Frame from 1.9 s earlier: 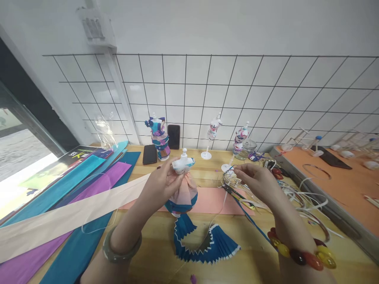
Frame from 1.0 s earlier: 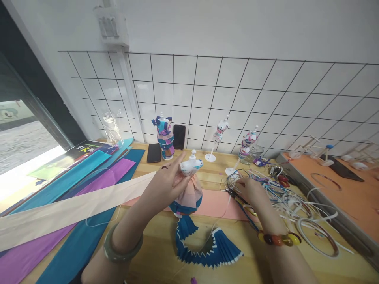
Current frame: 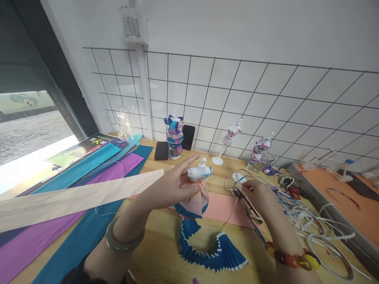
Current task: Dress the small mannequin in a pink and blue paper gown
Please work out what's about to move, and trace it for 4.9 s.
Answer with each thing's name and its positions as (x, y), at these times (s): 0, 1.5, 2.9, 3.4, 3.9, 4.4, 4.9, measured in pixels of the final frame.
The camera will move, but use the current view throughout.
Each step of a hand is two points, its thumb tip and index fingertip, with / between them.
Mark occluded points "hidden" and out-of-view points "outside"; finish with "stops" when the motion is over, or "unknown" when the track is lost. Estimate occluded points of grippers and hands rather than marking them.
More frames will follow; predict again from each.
thin white tape roll: (243, 181) (234, 182) (238, 211) (239, 211) (237, 218) (229, 211) (232, 213)
yellow-handled snips: (249, 207) (230, 210) (244, 246) stops
narrow blue paper strip: (256, 228) (272, 237) (270, 237) (268, 234) (267, 234) (277, 252) (265, 236)
left hand: (200, 187)/(199, 156) (226, 210)/(228, 180) (236, 223)/(239, 205) (248, 216)/(241, 220) (244, 211)/(237, 215) (243, 215)/(239, 213) (241, 220)/(237, 212)
right hand: (242, 187)/(242, 190) (242, 193)/(241, 198) (250, 208)/(249, 218) (245, 199)/(244, 205) (241, 206)/(236, 208) (239, 207)/(233, 214) (241, 200)/(242, 210)

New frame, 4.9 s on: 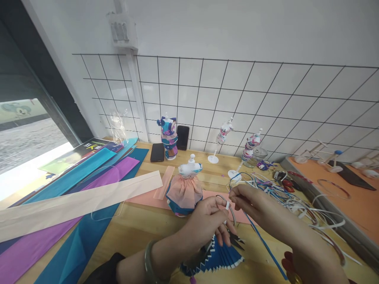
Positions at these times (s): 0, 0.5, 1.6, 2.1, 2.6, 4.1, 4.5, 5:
thin white tape roll: (225, 209) (225, 209) (226, 225) (219, 223) (221, 224) (221, 213) (219, 212) (222, 214)
yellow-handled snips: (237, 241) (237, 241) (237, 241) (236, 241) (247, 232) (259, 240) stops
narrow blue paper strip: (255, 229) (254, 226) (255, 229) (242, 208) stops
left hand: (234, 215)/(231, 208) (233, 211)/(230, 217) (236, 212)/(228, 208) (234, 212)/(228, 205) (235, 214)/(227, 205) (239, 223)/(226, 206) (236, 223)/(225, 204) (238, 229)/(227, 206)
right hand: (234, 196)/(235, 206) (237, 197)/(237, 206) (231, 198)/(232, 210) (227, 226)/(231, 232) (244, 226)/(240, 211) (262, 248)/(258, 237) (263, 250)/(256, 236) (263, 255)/(255, 238)

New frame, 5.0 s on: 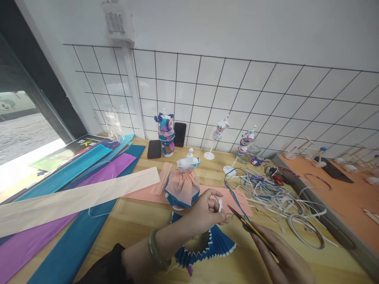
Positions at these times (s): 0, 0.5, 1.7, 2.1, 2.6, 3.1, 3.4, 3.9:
thin white tape roll: (217, 206) (220, 208) (223, 227) (224, 229) (223, 225) (222, 224) (225, 224) (253, 216)
yellow-handled snips: (250, 228) (253, 218) (249, 227) (248, 229) (249, 225) (249, 222) (248, 221) (248, 225)
left hand: (233, 219)/(222, 199) (233, 225)/(227, 202) (239, 227)/(235, 215) (235, 234)/(237, 219) (232, 230)/(233, 205) (232, 223)/(226, 197) (234, 221)/(226, 195) (230, 221)/(232, 202)
right hand: (255, 242)/(247, 227) (262, 236)/(253, 224) (255, 234)/(253, 250) (254, 235)/(251, 249) (254, 232)/(240, 226) (236, 229)/(235, 225) (231, 223)/(229, 227) (245, 227)/(246, 229)

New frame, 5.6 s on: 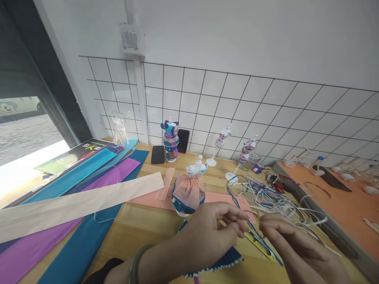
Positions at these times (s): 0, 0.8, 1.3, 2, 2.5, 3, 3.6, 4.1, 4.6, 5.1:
left hand: (241, 227)/(252, 221) (234, 223)/(246, 226) (225, 203)/(229, 201) (226, 213)/(228, 223) (225, 209)/(230, 223) (228, 211)/(236, 224) (229, 217)/(241, 216) (224, 218)/(233, 224) (210, 207)/(215, 209) (189, 179)/(190, 184)

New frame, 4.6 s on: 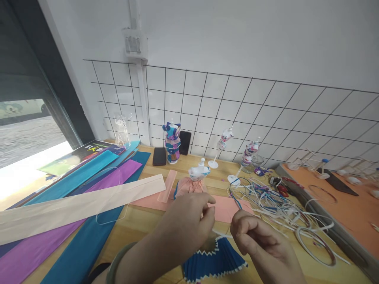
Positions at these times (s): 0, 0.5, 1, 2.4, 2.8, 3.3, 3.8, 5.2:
small mannequin in pink and blue gown: (193, 184) (198, 192) (196, 189) (195, 185) (193, 186) (191, 188) (190, 188) (197, 190)
left hand: (212, 210)/(218, 212) (191, 182)/(193, 187) (191, 181)/(199, 185) (191, 183)/(194, 181) (189, 179)/(191, 180) (192, 176)/(189, 179) (191, 177)/(189, 179) (187, 179)/(192, 181)
right hand: (234, 230)/(238, 243) (221, 204)/(218, 201) (205, 182)/(209, 179) (199, 187)/(192, 179) (200, 187)/(192, 179) (201, 186)/(193, 178) (201, 187)/(193, 178) (202, 180)/(202, 182)

